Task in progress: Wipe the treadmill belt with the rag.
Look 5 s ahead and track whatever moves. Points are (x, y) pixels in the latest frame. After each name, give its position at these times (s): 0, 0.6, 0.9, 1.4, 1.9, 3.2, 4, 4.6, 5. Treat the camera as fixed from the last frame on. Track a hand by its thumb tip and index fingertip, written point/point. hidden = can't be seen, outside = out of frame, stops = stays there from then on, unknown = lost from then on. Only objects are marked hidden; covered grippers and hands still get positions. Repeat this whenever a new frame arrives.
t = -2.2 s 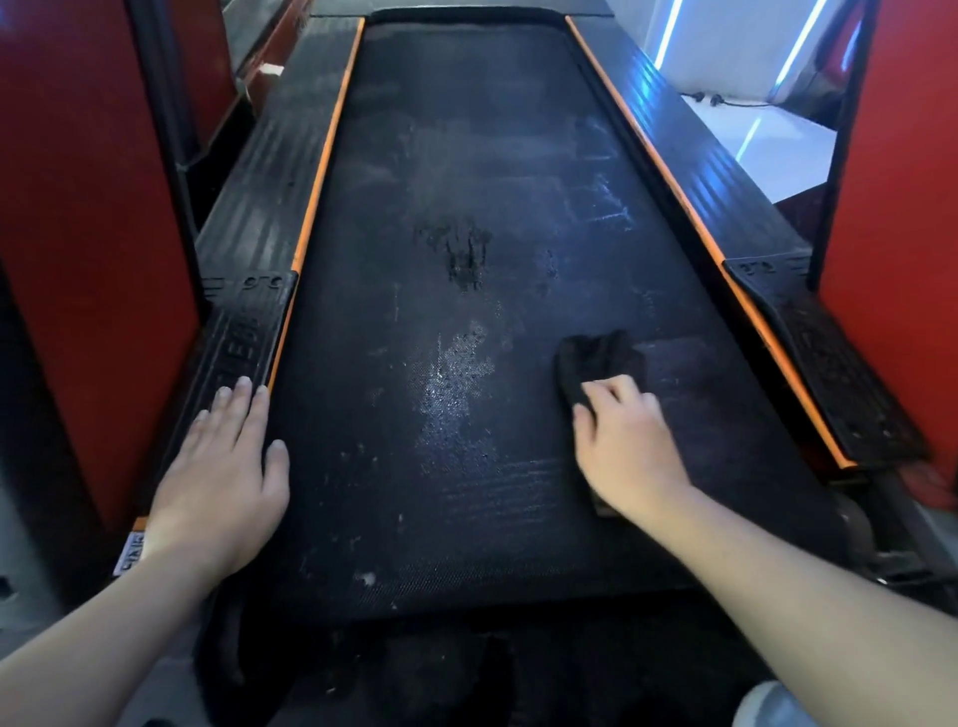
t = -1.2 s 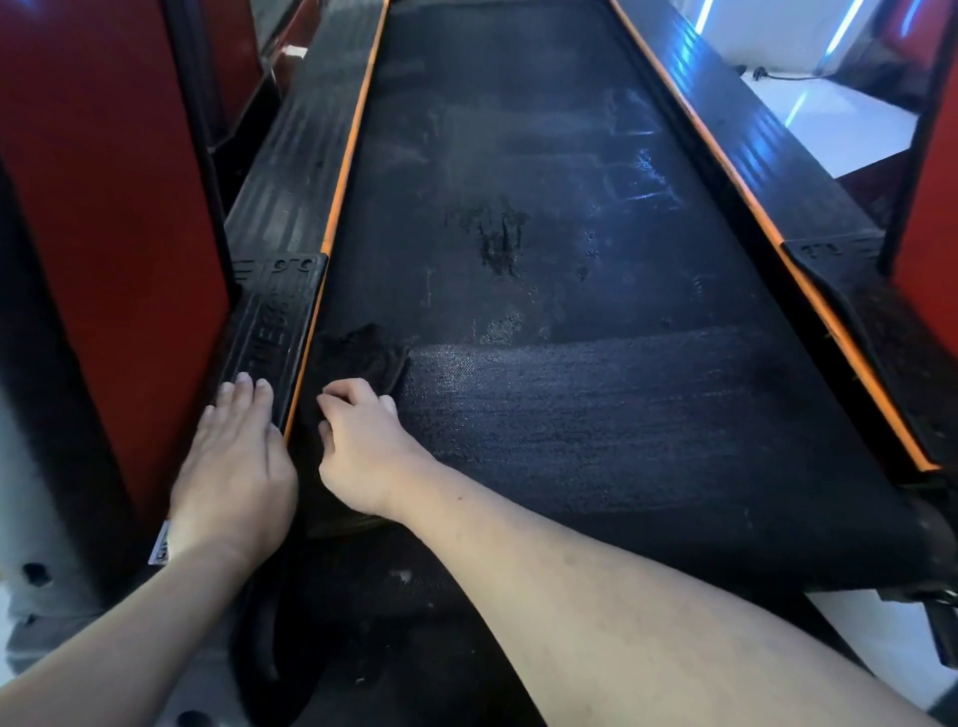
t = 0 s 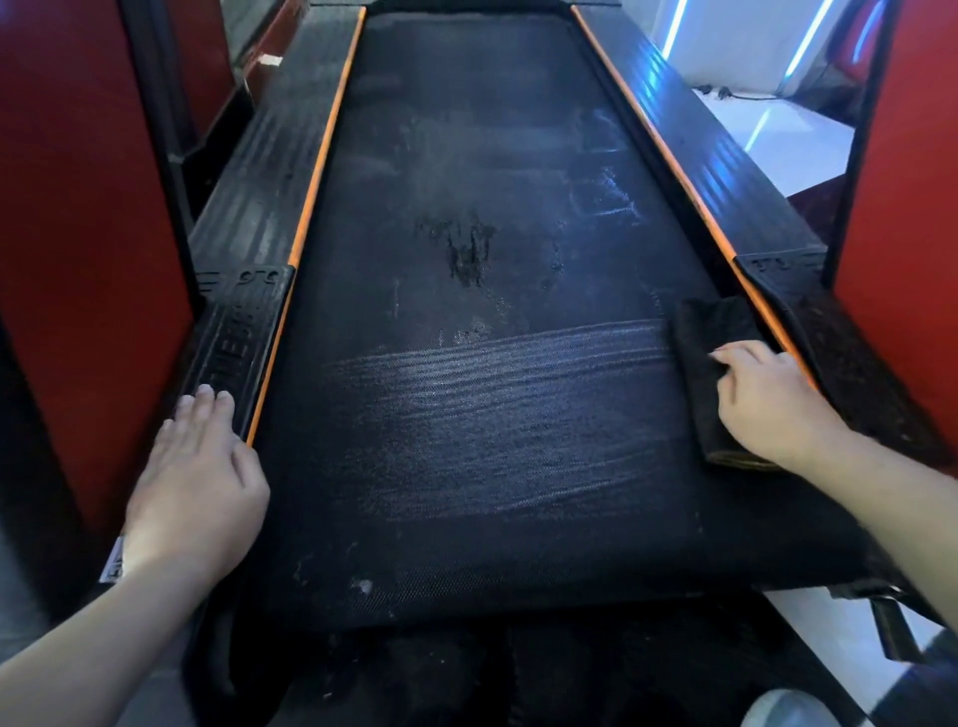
black rag: (724, 381) (580, 375) (401, 398) (331, 405) (445, 425) (719, 390) (721, 395) (746, 448) (766, 464)
black treadmill belt: (497, 282) (497, 282) (497, 282) (497, 282) (497, 282) (505, 285) (506, 278) (515, 283) (517, 279)
left hand: (227, 444)/(216, 396) (230, 441)/(213, 396) (229, 438)/(214, 394) (224, 439)/(216, 392) (228, 437)/(217, 394) (360, 396)/(346, 360) (387, 432)/(359, 390) (386, 503)/(351, 451) (367, 521)/(352, 501)
right hand: (727, 380)/(714, 361) (548, 380)/(559, 354) (357, 413)/(379, 395) (298, 433)/(304, 402) (435, 439)/(432, 402) (694, 388)/(702, 346) (689, 404)/(704, 360) (712, 467)/(727, 421) (744, 460)/(754, 439)

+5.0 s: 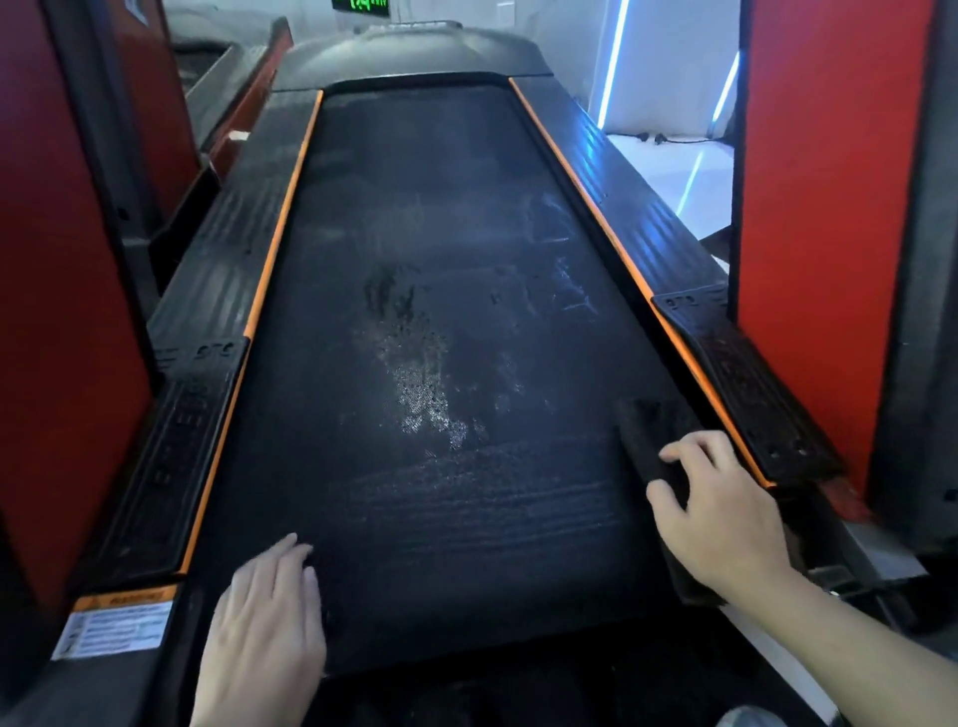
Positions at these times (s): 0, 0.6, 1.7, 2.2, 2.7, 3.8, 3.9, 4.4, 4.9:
black rag: (677, 487) (628, 420) (680, 502) (691, 461) (621, 489) (261, 541) (261, 542) (460, 480) (653, 450)
left hand: (311, 574)/(302, 557) (345, 486)/(315, 447) (334, 605)/(307, 562) (220, 525)/(201, 476) (209, 523)/(192, 475) (169, 529)/(173, 478) (171, 521)/(173, 477) (209, 525)/(176, 475) (202, 536)/(178, 478)
right hand: (658, 485)/(666, 465) (607, 430)/(617, 399) (662, 508)/(667, 477) (674, 475)/(684, 444) (584, 496)/(599, 466) (246, 592)/(231, 529) (258, 589)/(244, 526) (469, 494)/(454, 452) (664, 467)/(643, 435)

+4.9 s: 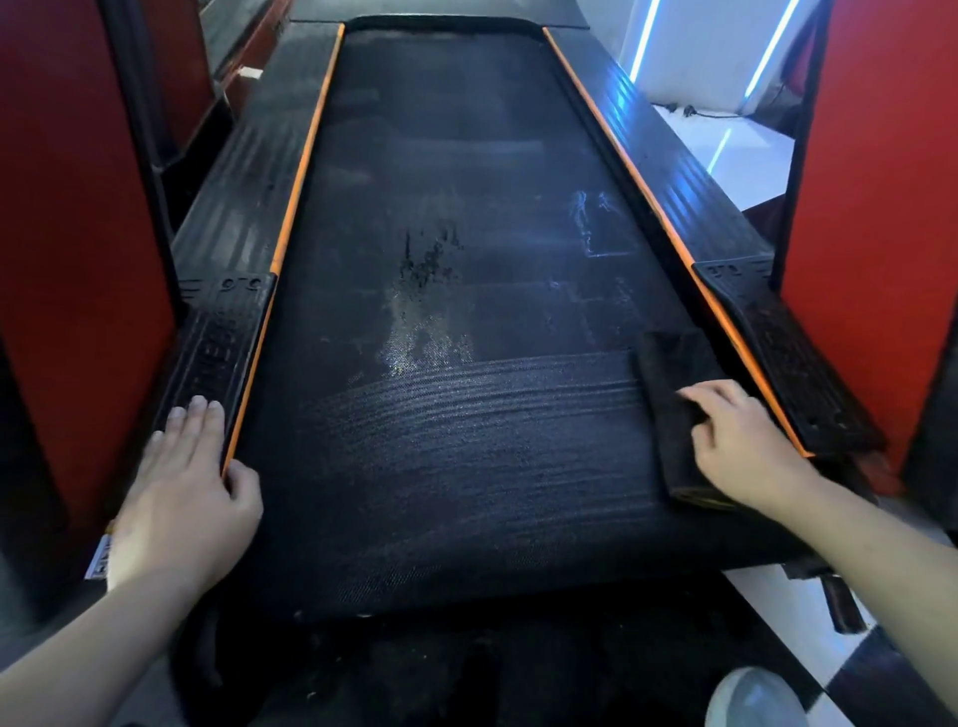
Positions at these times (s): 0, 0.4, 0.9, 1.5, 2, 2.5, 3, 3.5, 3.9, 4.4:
black rag: (692, 415) (704, 405) (536, 399) (311, 415) (351, 416) (572, 395) (710, 383) (672, 366) (673, 376) (689, 401)
left hand: (235, 469)/(207, 411) (235, 467)/(207, 409) (233, 460)/(208, 404) (206, 455)/(204, 401) (225, 454)/(209, 406) (227, 454)/(208, 407) (234, 454)/(212, 408) (369, 399)/(343, 358) (375, 420)/(344, 379) (374, 463)/(338, 412)
right hand: (703, 432)/(681, 400) (670, 415)/(692, 391) (503, 402)/(518, 372) (268, 426)/(286, 411) (336, 432)/(345, 405) (558, 397)/(564, 371) (701, 386)/(704, 365) (658, 368)/(665, 334) (655, 378)/(664, 344) (667, 421)/(678, 384)

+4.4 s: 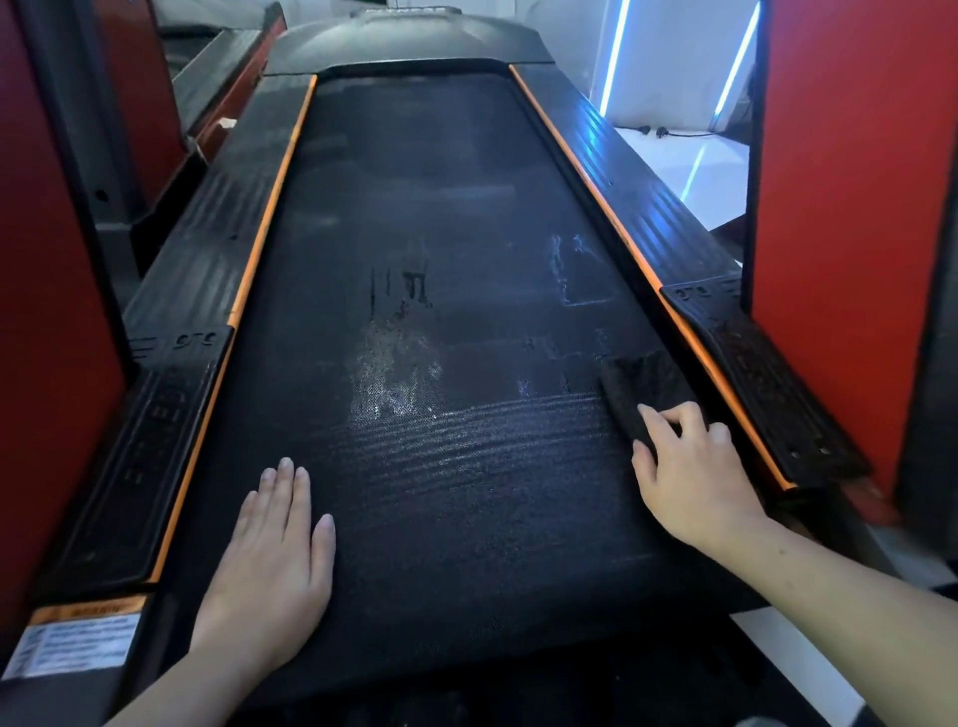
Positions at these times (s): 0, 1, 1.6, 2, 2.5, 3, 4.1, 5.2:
black rag: (662, 432) (634, 415) (639, 442) (656, 478) (678, 514) (657, 443) (718, 465) (364, 534)
left hand: (324, 523)/(291, 469) (327, 489)/(293, 445) (322, 521)/(289, 471) (322, 567)/(287, 511) (302, 560)/(288, 561) (318, 515)/(287, 467) (181, 541)/(158, 482) (162, 534)/(164, 474)
right hand: (640, 454)/(650, 414) (607, 423)/(616, 389) (618, 458)/(627, 423) (636, 501)/(642, 459) (657, 504)/(652, 475) (636, 452)/(641, 419) (705, 476)/(712, 451) (320, 556)/(345, 532)

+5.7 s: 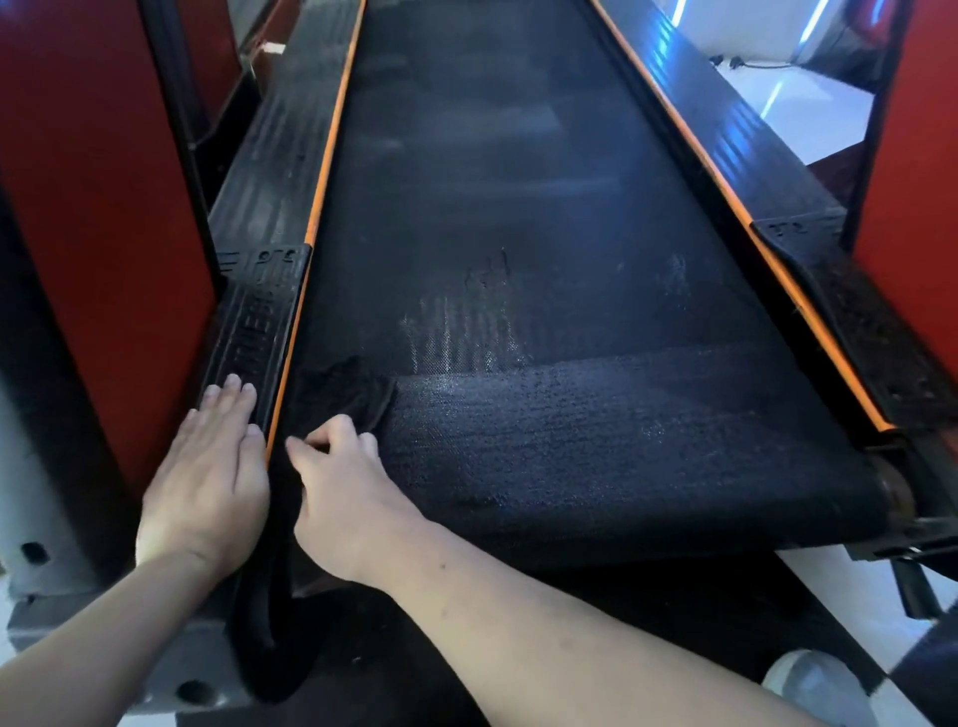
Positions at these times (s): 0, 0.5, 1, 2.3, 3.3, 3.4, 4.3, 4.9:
black rag: (338, 457) (341, 461) (560, 410) (601, 377) (359, 395) (394, 389) (778, 359) (723, 336)
left hand: (248, 429)/(243, 380) (244, 428)/(242, 386) (255, 429)/(245, 386) (250, 431)/(244, 388) (251, 426)/(246, 382) (252, 426)/(244, 381) (257, 431)/(248, 383) (407, 381)/(380, 340)
right hand: (318, 496)/(293, 449) (340, 495)/(314, 438) (577, 418)/(551, 388) (568, 379)/(581, 349) (347, 404)/(348, 374) (383, 395)/(383, 364) (770, 362)/(769, 338) (701, 336)/(712, 306)

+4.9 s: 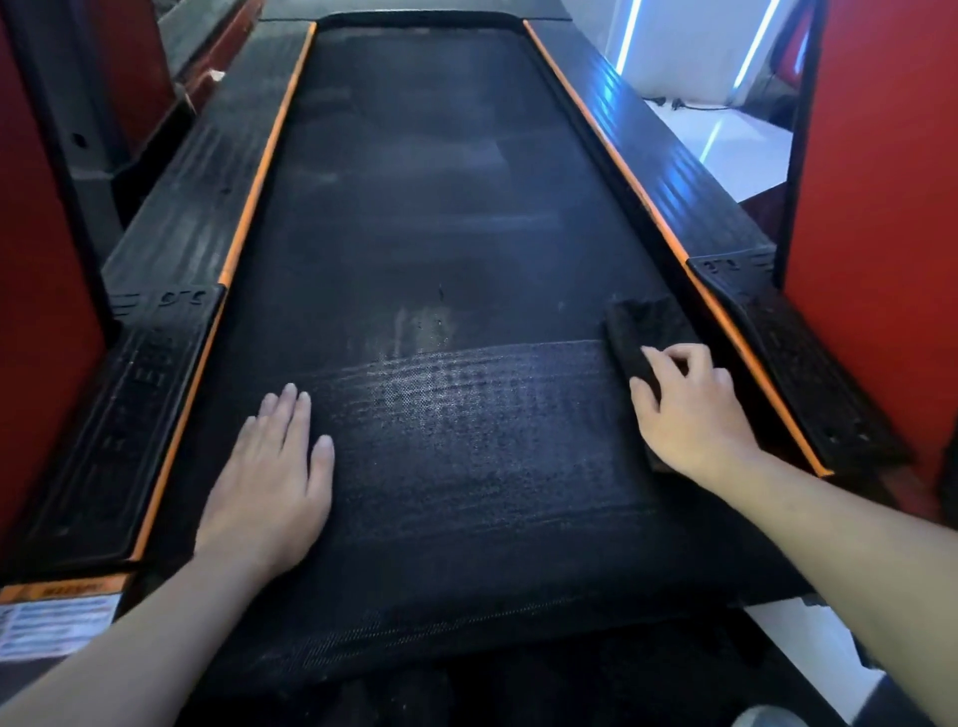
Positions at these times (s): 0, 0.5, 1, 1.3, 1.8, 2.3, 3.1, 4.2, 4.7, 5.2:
black rag: (662, 378) (672, 394) (695, 446) (682, 429) (634, 392) (656, 421) (724, 427) (445, 455) (244, 478) (284, 479)
left hand: (322, 437)/(294, 390) (315, 469)/(292, 415) (315, 528)/(291, 468) (308, 474)/(289, 441) (332, 450)/(305, 404) (331, 490)/(300, 439) (268, 510)/(254, 491) (166, 484)/(158, 423) (132, 482)/(157, 420) (158, 482)/(155, 425)
right hand: (639, 378)/(650, 346) (650, 404)/(657, 367) (672, 457)/(677, 414) (652, 402)/(658, 381) (619, 398)/(626, 361) (634, 442)/(639, 402) (709, 434)/(707, 403) (405, 455)/(421, 433) (213, 508)/(196, 443) (301, 491)/(275, 425)

